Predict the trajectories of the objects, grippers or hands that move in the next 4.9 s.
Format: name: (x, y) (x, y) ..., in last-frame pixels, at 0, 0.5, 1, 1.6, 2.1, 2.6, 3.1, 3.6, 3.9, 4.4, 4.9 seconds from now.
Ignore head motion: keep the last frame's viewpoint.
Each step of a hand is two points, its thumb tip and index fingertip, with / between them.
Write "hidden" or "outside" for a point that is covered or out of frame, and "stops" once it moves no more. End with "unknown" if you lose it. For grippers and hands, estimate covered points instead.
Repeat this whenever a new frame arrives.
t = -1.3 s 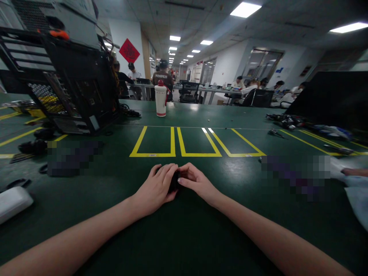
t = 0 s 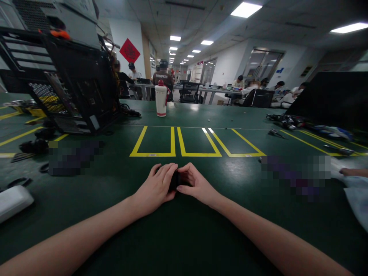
right hand: (178, 189)/(179, 173) (178, 184)/(177, 171) (179, 182)/(176, 169) (179, 179)/(176, 169) (179, 180)/(178, 172) (179, 180)/(178, 173) (179, 187)/(178, 173) (179, 187)/(179, 174) (179, 183)/(178, 171) (178, 184)/(178, 173) (177, 190)/(176, 173)

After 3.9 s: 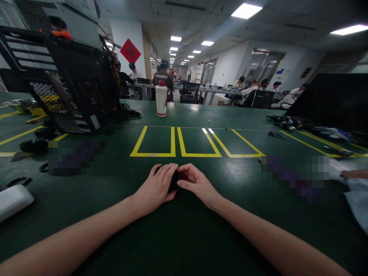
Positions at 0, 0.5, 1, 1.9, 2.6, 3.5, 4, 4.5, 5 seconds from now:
right hand: (180, 183)/(179, 171) (179, 184)/(179, 174) (178, 190)/(177, 173) (179, 180)/(177, 172) (180, 179)/(178, 171) (180, 182)/(178, 172) (180, 179)/(178, 171) (179, 187)/(179, 173) (179, 191)/(179, 172)

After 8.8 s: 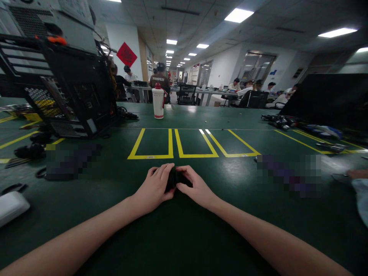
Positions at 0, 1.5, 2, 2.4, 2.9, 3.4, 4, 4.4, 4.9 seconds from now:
small black device: (172, 179) hidden hidden hidden (176, 167) (177, 166) (177, 176) stops

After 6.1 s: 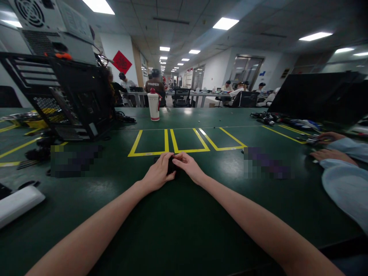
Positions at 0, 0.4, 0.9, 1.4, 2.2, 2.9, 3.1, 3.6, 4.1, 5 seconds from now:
right hand: (174, 161)/(174, 158) (173, 167)/(172, 158) (172, 165)/(172, 159) (172, 164)/(172, 159) (173, 167)/(172, 160) (172, 170)/(172, 159) (173, 167)/(173, 160) (173, 170)/(173, 160) (172, 165)/(172, 160) (173, 171)/(173, 160)

